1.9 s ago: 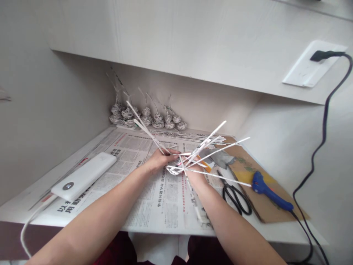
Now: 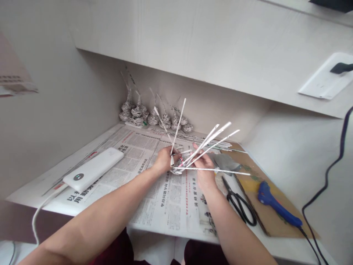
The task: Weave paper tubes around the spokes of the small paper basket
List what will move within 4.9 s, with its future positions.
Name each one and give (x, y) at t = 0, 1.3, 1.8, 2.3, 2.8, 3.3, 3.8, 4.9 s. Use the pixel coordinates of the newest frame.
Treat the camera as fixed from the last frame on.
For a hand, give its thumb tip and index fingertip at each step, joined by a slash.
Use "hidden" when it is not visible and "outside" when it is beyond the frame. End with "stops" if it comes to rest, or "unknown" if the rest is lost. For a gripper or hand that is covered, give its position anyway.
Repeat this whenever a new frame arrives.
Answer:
small woven paper basket with long spokes: (178, 165) (178, 158) (178, 159) (177, 162) (180, 164) (187, 165) stops
left hand: (181, 155)/(179, 155) (179, 149)/(177, 149) (177, 150)/(178, 149) (179, 150)/(178, 149) (184, 154)/(182, 153) (190, 155)/(187, 155) (191, 153)/(188, 153) (191, 156)/(189, 156)
right hand: (192, 154)/(192, 148) (190, 160)/(187, 153) (180, 162)/(179, 157) (183, 166)/(178, 160) (183, 159)/(184, 156) (195, 153)/(193, 156) (195, 154)/(195, 154) (194, 154)/(193, 158)

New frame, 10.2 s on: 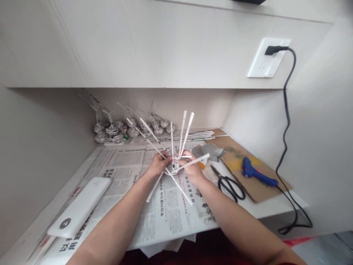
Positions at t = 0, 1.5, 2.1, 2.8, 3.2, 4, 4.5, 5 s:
small woven paper basket with long spokes: (173, 166) (169, 170) (166, 171) (171, 173) (171, 174) (170, 174) (165, 170) (163, 171)
left hand: (175, 159)/(170, 160) (173, 161)/(173, 161) (173, 163)/(172, 162) (175, 165)/(178, 162) (176, 166)/(179, 164) (174, 165)/(175, 162) (170, 162)/(169, 159) (167, 162)/(168, 159)
right hand: (179, 161)/(177, 156) (177, 162)/(172, 160) (177, 161)/(172, 161) (179, 165)/(175, 161) (178, 164)/(175, 162) (177, 164)/(174, 162) (180, 164)/(177, 158) (261, 175)/(258, 166)

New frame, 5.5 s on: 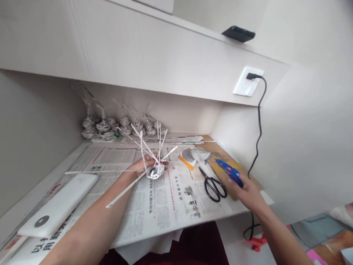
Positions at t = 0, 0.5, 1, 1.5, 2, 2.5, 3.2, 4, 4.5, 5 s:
small woven paper basket with long spokes: (155, 170) (157, 174) (157, 175) (156, 175) (157, 175) (156, 173) (138, 166) (135, 171) stops
blue hot glue gun: (232, 173) (191, 176) (186, 178) (184, 176) (184, 175) (191, 178) (226, 171) (218, 169) stops
left hand: (159, 163)/(160, 160) (162, 168)/(164, 164) (163, 168)/(164, 165) (163, 168)/(164, 164) (164, 166)/(165, 164) (163, 164)/(165, 162) (144, 158)/(143, 155) (141, 161)/(142, 159) stops
right hand: (230, 179)/(227, 174) (190, 186)/(190, 187) (185, 186)/(185, 187) (184, 185)/(183, 181) (185, 184)/(185, 179) (193, 184)/(191, 178) (230, 173)/(229, 164) (148, 144)/(148, 144) (150, 146)/(150, 145) (153, 144)/(154, 144)

